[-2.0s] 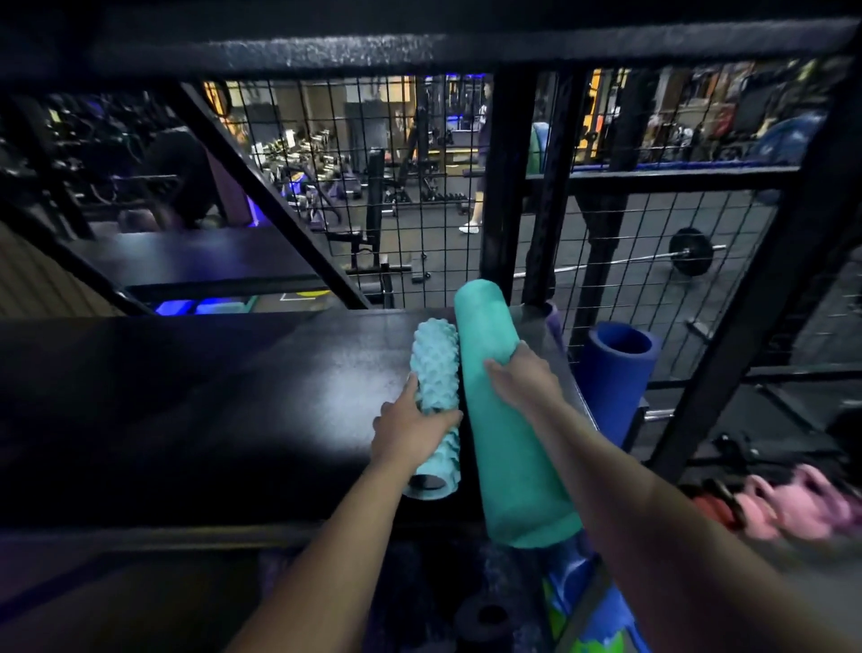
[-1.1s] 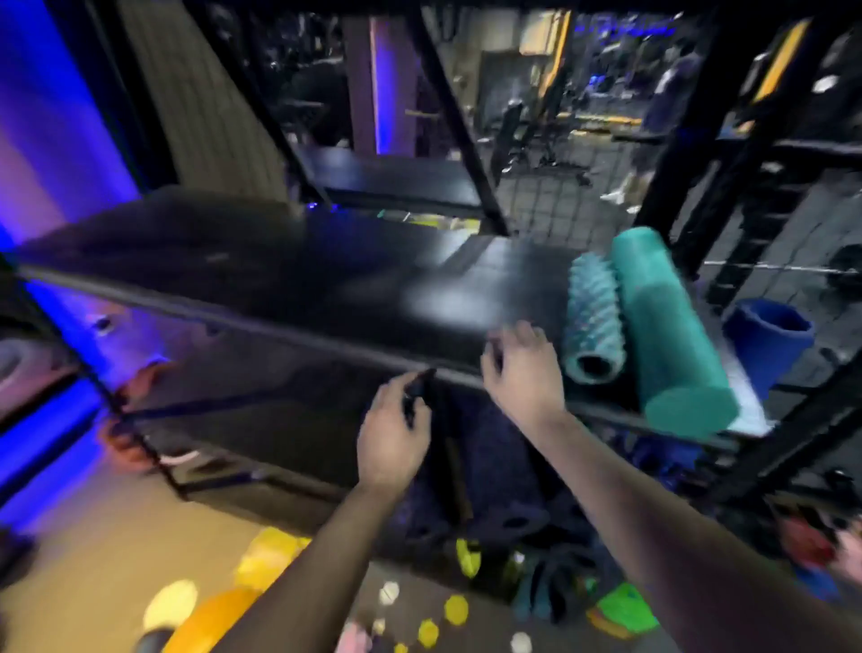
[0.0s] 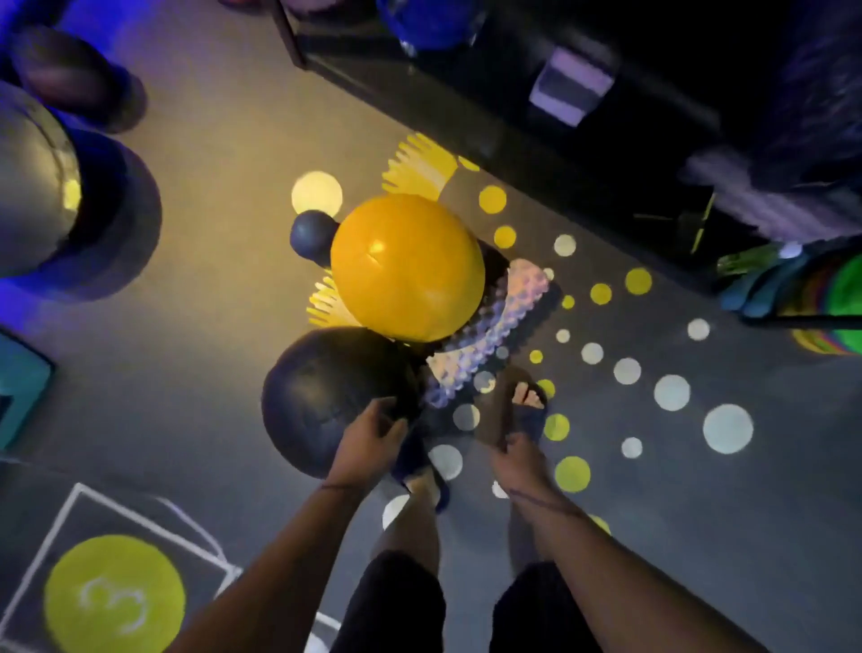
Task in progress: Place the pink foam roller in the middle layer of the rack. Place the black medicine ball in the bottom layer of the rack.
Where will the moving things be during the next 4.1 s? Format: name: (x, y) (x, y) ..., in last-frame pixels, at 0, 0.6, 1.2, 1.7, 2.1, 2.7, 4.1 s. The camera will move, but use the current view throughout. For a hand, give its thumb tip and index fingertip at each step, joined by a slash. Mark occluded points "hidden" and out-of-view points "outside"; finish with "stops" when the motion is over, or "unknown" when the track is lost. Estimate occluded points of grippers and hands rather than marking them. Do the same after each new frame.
pink-lilac knobbly foam roller: (485, 331) (499, 323) (682, 304) outside hidden hidden hidden
left hand: (405, 426)/(397, 404) (442, 369)/(436, 359) (632, 572)/(609, 424) unknown
right hand: (480, 445)/(494, 458) (454, 351)/(466, 362) (635, 359)/(622, 404) unknown

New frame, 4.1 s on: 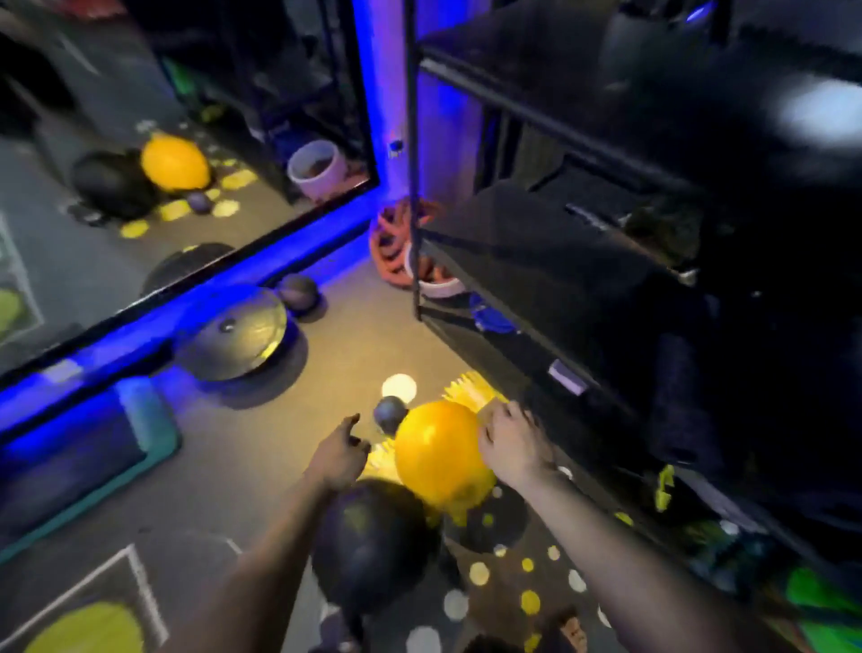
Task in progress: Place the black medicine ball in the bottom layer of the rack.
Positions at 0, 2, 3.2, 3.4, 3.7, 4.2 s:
large black medicine ball: (373, 545) (430, 332) (593, 273) (597, 289) (604, 275) (607, 283)
left hand: (364, 447)/(357, 422) (379, 233)/(385, 244) (537, 270)/(559, 260) (507, 269)/(527, 260) (500, 253)/(507, 252) (445, 317)/(447, 324)
right hand: (480, 427)/(492, 416) (524, 320)/(527, 336) (593, 283)/(615, 264) (612, 296)/(634, 270) (593, 295)/(640, 278) (473, 383)/(503, 386)

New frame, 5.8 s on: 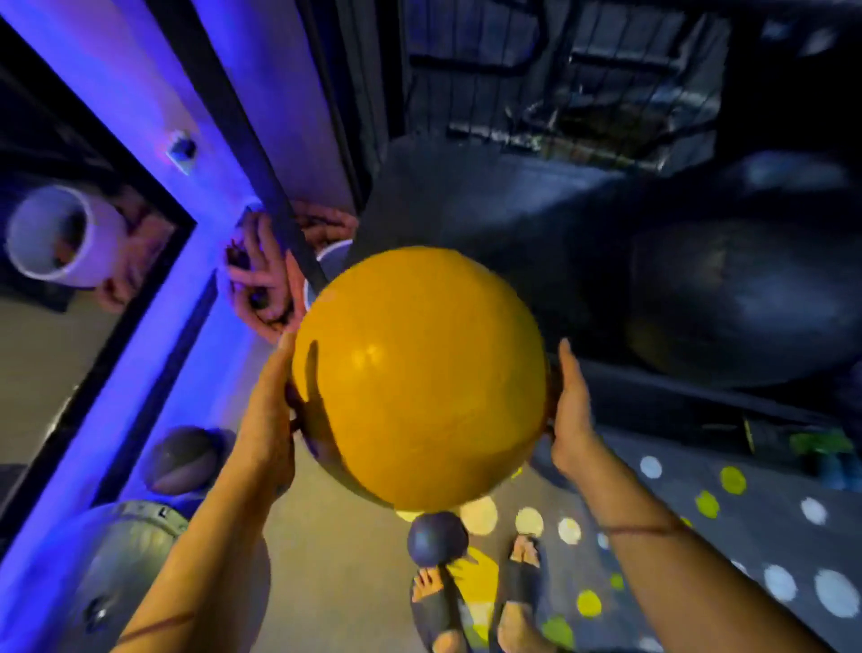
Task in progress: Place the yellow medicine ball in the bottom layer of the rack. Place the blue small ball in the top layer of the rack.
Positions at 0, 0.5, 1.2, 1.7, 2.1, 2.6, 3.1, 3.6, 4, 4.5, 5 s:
yellow 2 kg medicine ball: (422, 377) (452, 259) (502, 229) (514, 247) stops
small blue ball: (438, 540) (438, 540) (438, 540) (438, 540) (438, 540) (432, 540) (300, 501) outside hidden outside outside
left hand: (295, 333)/(314, 326) (416, 243)/(354, 250) (534, 249)/(525, 207) (402, 357)/(400, 333) (335, 545)/(338, 531) (398, 557)/(398, 555) (257, 473)/(301, 477) unknown
right hand: (556, 349)/(525, 362) (522, 260)/(535, 219) (569, 269)/(568, 203) (531, 358)/(539, 357) (376, 523)/(421, 492) (417, 566)/(437, 512) (245, 570)/(303, 456) unknown

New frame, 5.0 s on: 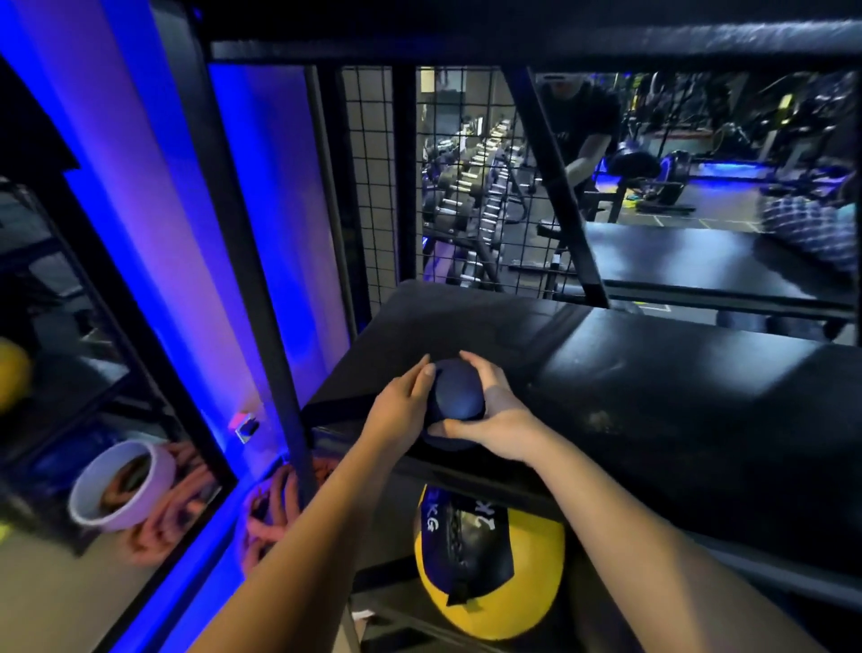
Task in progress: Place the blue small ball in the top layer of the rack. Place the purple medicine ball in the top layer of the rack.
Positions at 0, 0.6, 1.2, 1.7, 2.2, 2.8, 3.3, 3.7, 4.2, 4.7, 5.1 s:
small blue ball: (454, 400) (450, 413) (450, 413) (450, 413) (450, 413) (450, 413) (450, 413) (450, 413) (450, 413) (440, 413) (421, 397)
purple and black medicine ball: outside outside outside outside outside outside outside (667, 488) (599, 421) (591, 403) (554, 384)
left hand: (430, 366)/(429, 355) (143, 564)/(154, 545) outside outside outside (281, 651)/(294, 645) outside (656, 413)/(594, 400) (570, 360)/(550, 355) (458, 453)/(480, 373) (445, 387)/(419, 346)
right hand: (430, 432)/(462, 350) (225, 492)/(232, 475) outside outside outside outside outside (764, 440)/(757, 447) (621, 362)/(679, 368) (626, 326)/(682, 370) (557, 353)/(599, 327)

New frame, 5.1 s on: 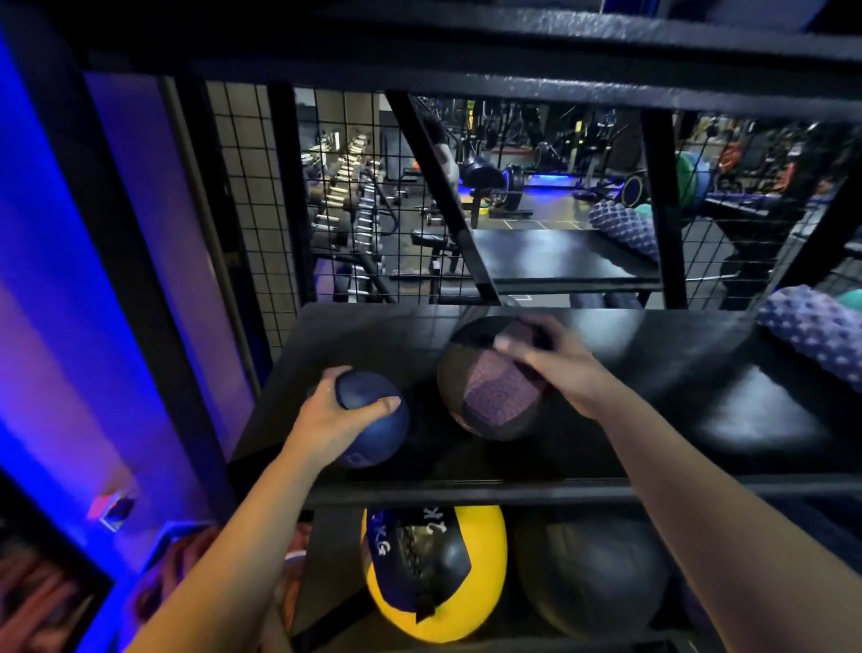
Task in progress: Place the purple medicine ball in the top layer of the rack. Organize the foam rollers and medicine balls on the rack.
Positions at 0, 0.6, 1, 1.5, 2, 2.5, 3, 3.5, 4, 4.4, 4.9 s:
smooth green foam roller: (853, 299) (853, 299) (853, 299) (853, 299) (853, 299) (853, 299) (853, 299) (853, 299) (853, 299) (853, 299) outside
pink-lilac knobbly foam roller: (818, 330) (818, 330) (818, 330) (818, 330) (818, 330) (818, 330) (818, 330) (818, 330) (818, 330) outside (811, 380)
small blue ball: (366, 419) (438, 430) (478, 427) (504, 405) (527, 398) (540, 407) (550, 415) (550, 415) hidden hidden hidden
purple and black medicine ball: (494, 378) (435, 343) (433, 345) (399, 377) (437, 400) (453, 406) (451, 414) (451, 414) hidden hidden hidden
left hand: (398, 402)/(356, 368) (478, 459)/(487, 415) (436, 316)/(441, 294) (420, 399)/(407, 352) (468, 364)/(457, 336) (499, 379)/(479, 346) (547, 381)/(530, 336) outside outside outside outside
right hand: (495, 350)/(518, 322) (440, 305)/(455, 294) (513, 377)/(521, 376) (505, 409)/(539, 373) (498, 411)/(555, 382) (521, 428)/(588, 388) (640, 474)/(683, 430) outside outside outside outside

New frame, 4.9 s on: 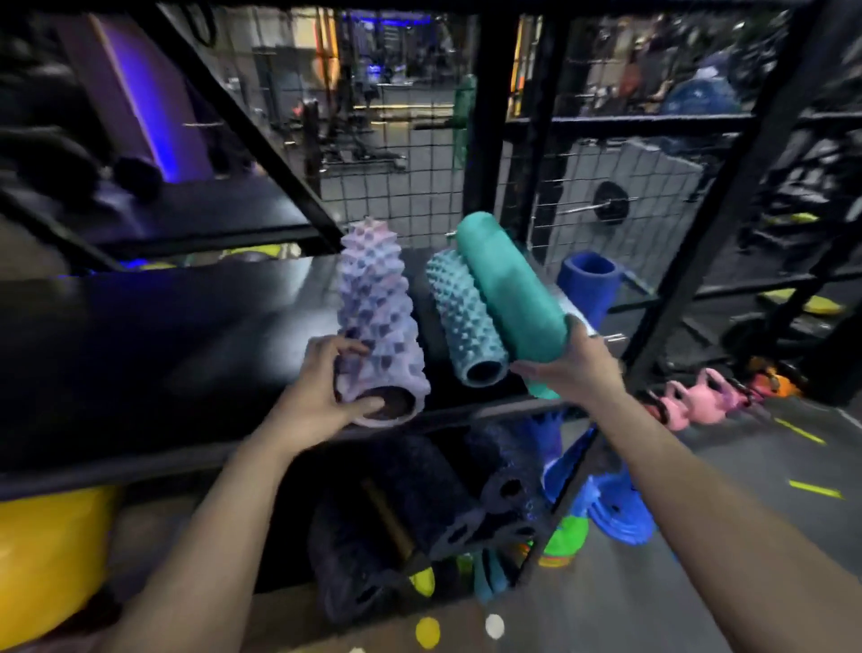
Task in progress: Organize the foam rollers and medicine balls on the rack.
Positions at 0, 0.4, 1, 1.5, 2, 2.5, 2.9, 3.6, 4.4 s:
light blue knobbly foam roller: (466, 318) (466, 318) (466, 318) (469, 311) (555, 298) (562, 304) (571, 313) stops
smooth green foam roller: (512, 294) (513, 249) (382, 316) (426, 320) (426, 320) (426, 320) (484, 301) (504, 296) (505, 298)
pink-lilac knobbly foam roller: (377, 323) (360, 328) (315, 329) (343, 318) (370, 317) (397, 312) (391, 310) (380, 315) (450, 303)
left hand: (378, 409)/(365, 359) (388, 321)/(353, 289) (257, 350)/(264, 323) (343, 337)/(352, 315) (419, 364)/(396, 316) (470, 405)/(453, 341) (466, 400)/(444, 315) (421, 400)/(418, 353) (491, 392)/(500, 345)
right hand: (506, 364)/(566, 327) (527, 279)/(545, 284) (374, 361)/(424, 332) (479, 367)/(478, 345) (543, 367)/(554, 328) (566, 354)/(583, 317) (488, 354)/(490, 335) (501, 388)/(527, 312) (509, 388)/(541, 322)

